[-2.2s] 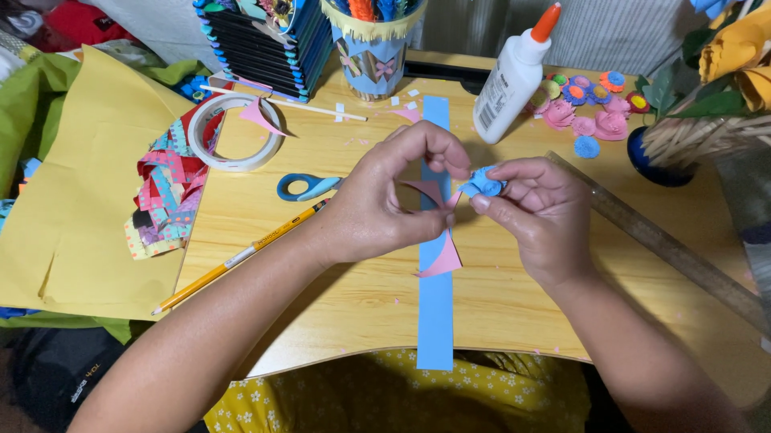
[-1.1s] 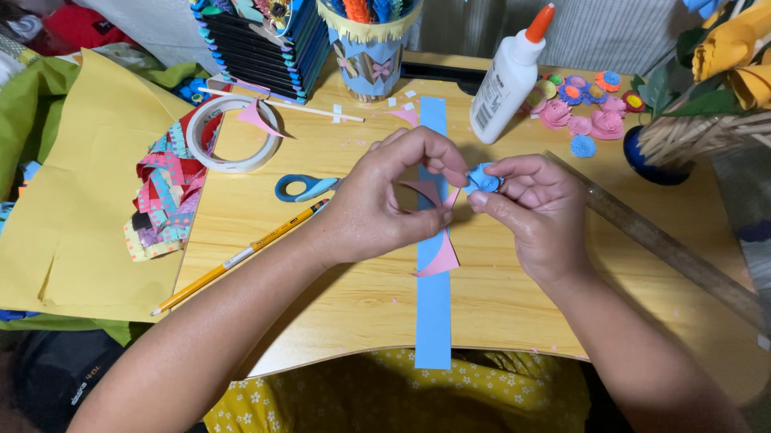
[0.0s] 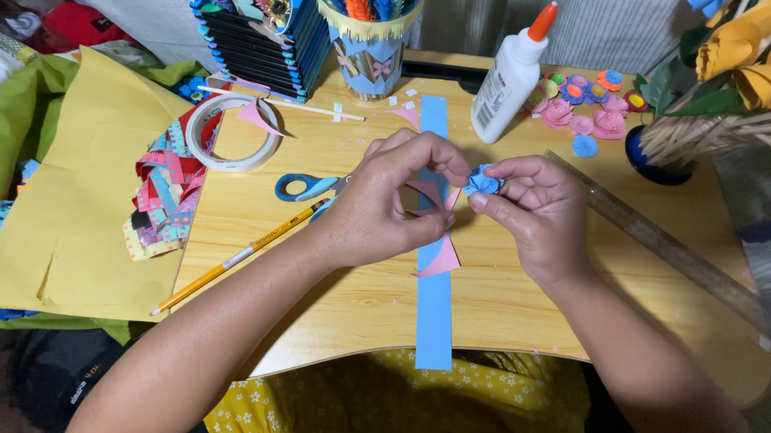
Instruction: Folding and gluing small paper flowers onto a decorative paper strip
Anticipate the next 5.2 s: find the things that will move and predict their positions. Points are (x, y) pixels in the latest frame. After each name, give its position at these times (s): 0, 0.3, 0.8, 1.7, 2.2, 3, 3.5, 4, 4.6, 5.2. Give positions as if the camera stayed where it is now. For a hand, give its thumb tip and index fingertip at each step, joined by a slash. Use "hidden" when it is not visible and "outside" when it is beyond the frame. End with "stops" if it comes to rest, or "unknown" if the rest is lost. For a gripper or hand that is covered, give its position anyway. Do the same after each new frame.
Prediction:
left hand: (446, 215)/(460, 183) (448, 216)/(462, 186) (462, 203)/(463, 180) (457, 205)/(465, 197) (461, 207)/(473, 197) (461, 201)/(493, 188) (452, 200)/(494, 188) (446, 205)/(470, 176) (462, 213)/(468, 187) (470, 200)/(472, 193)
right hand: (473, 201)/(489, 176) (474, 201)/(489, 178) (470, 203)/(483, 179) (474, 203)/(486, 174) (474, 203)/(487, 176) (494, 194)/(498, 167) (493, 196)/(500, 167) (488, 197)/(496, 172) (480, 208)/(500, 182) (475, 210)/(493, 188)

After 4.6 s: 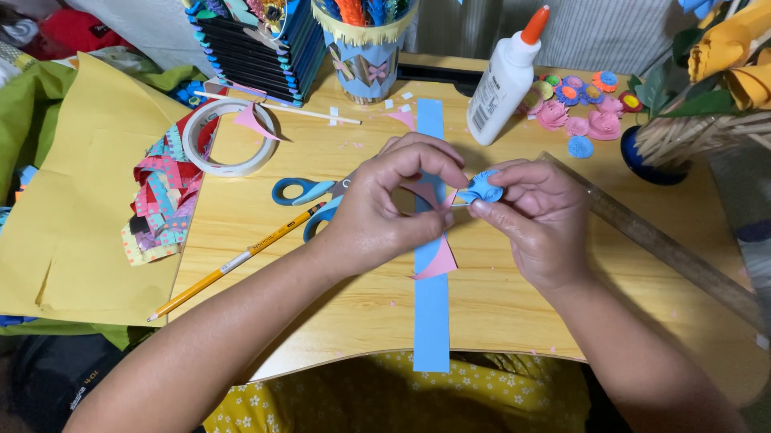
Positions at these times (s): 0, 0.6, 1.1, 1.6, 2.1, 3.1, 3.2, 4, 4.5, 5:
small blue fringed paper flower: (482, 188) (477, 193) (477, 192) (475, 198) (474, 204) (468, 198) (469, 198) (471, 188) (477, 185) (472, 190)
left hand: (456, 213)/(462, 188) (464, 201)/(465, 194) (458, 197)/(457, 202) (456, 200)/(449, 203) (456, 198)/(448, 204) (462, 202)/(456, 172) (455, 203)/(454, 169) (450, 201)/(450, 145) (452, 183)/(431, 191) (459, 200)/(459, 188)
right hand: (475, 209)/(495, 183) (470, 210)/(488, 189) (467, 214)/(484, 189) (465, 219)/(478, 193) (463, 223)/(472, 194) (478, 207)/(486, 176) (479, 207)/(487, 173) (487, 198)/(495, 161) (490, 194)/(495, 161) (485, 200)/(491, 163)

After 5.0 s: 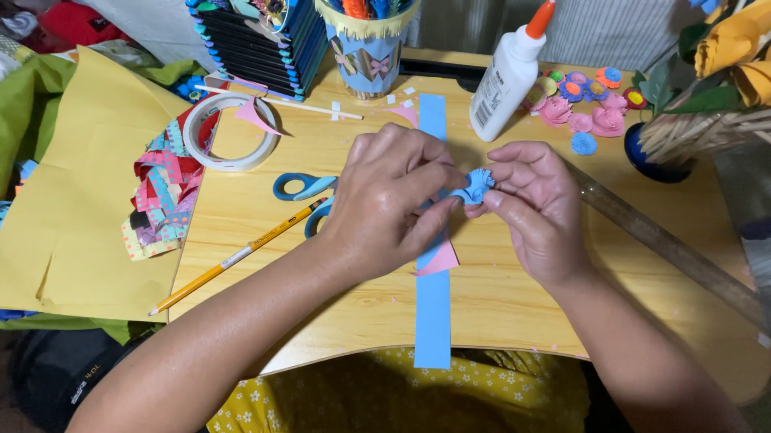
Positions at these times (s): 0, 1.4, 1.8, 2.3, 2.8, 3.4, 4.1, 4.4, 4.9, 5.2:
small blue fringed paper flower: (475, 186) (470, 205) (470, 208) (470, 200) (473, 198) (472, 199) (470, 195) (473, 193) (470, 194) (475, 185)
left hand: (462, 196)/(462, 184) (468, 202)/(463, 166) (461, 211)/(463, 153) (452, 207)/(458, 146) (455, 195)/(474, 159) (453, 194)/(477, 163) (464, 204)/(481, 162) (454, 197)/(475, 159) (451, 197)/(466, 151) (449, 187)/(453, 139)
right hand: (487, 197)/(494, 160) (473, 215)/(478, 170) (472, 218)/(476, 171) (473, 212)/(483, 168) (472, 213)/(490, 166) (462, 214)/(483, 174) (471, 211)/(497, 163) (469, 209)/(493, 165) (464, 208)/(489, 164) (473, 199)/(498, 144)

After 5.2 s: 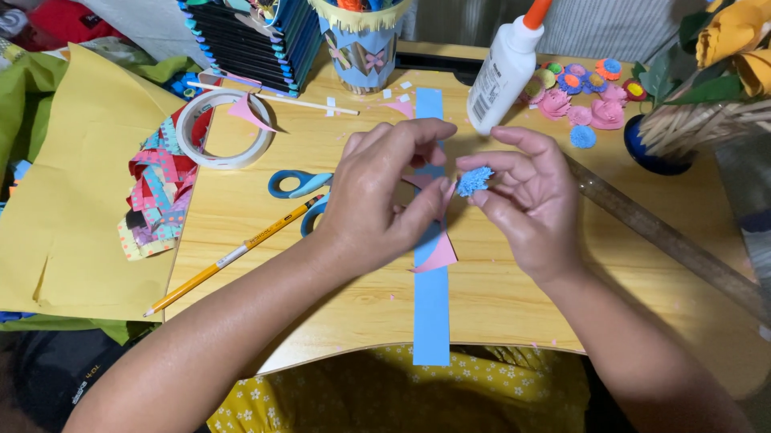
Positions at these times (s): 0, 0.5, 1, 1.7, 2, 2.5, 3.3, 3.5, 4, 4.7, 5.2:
small blue fringed paper flower: (473, 182) (468, 181) (462, 182) (458, 186) (459, 185) (474, 178) (479, 170) (473, 176) (458, 183) (457, 187) (460, 178)
left hand: (446, 185)/(450, 135) (458, 200)/(456, 177) (448, 200)/(455, 157) (447, 199)/(459, 152) (448, 199)/(460, 157) (430, 169)/(431, 128) (435, 162)/(428, 177) (434, 175)/(425, 180) (450, 184)/(462, 164) (465, 194)/(474, 170) (449, 181)/(456, 156)
right hand: (472, 195)/(496, 140) (478, 194)/(485, 132) (469, 195)/(474, 137) (467, 194)/(471, 142) (461, 199)/(474, 140) (479, 187)/(488, 129) (473, 185)/(486, 153) (470, 191)/(487, 144) (465, 196)/(471, 163) (464, 197)/(467, 176) (471, 187)/(470, 172)

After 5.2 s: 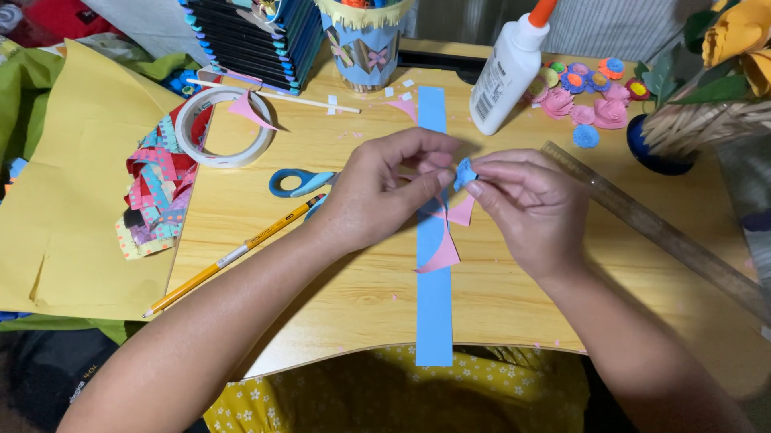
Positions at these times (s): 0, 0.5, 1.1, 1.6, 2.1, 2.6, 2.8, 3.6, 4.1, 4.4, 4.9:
small blue fringed paper flower: (464, 174) (458, 184) (458, 186) (448, 162) (466, 172) (457, 177) (457, 171) (465, 179) (471, 182) (472, 181) (481, 186)
left hand: (453, 178)/(460, 152) (448, 188)/(454, 145) (452, 191)/(448, 140) (435, 172)/(437, 117) (445, 175)/(451, 133) (454, 178)/(455, 160) (452, 177)/(447, 161) (456, 189)/(454, 173) (460, 182)/(462, 180) (461, 186)/(458, 177) (473, 198)/(459, 207)
right hand: (474, 183)/(473, 168) (458, 195)/(465, 166) (458, 197)/(462, 171) (454, 195)/(466, 163) (472, 179)/(480, 164) (467, 180)/(478, 160) (478, 172)/(473, 157) (465, 191)/(469, 166) (460, 199)/(480, 147) (470, 192)/(479, 160) (478, 191)/(476, 192)

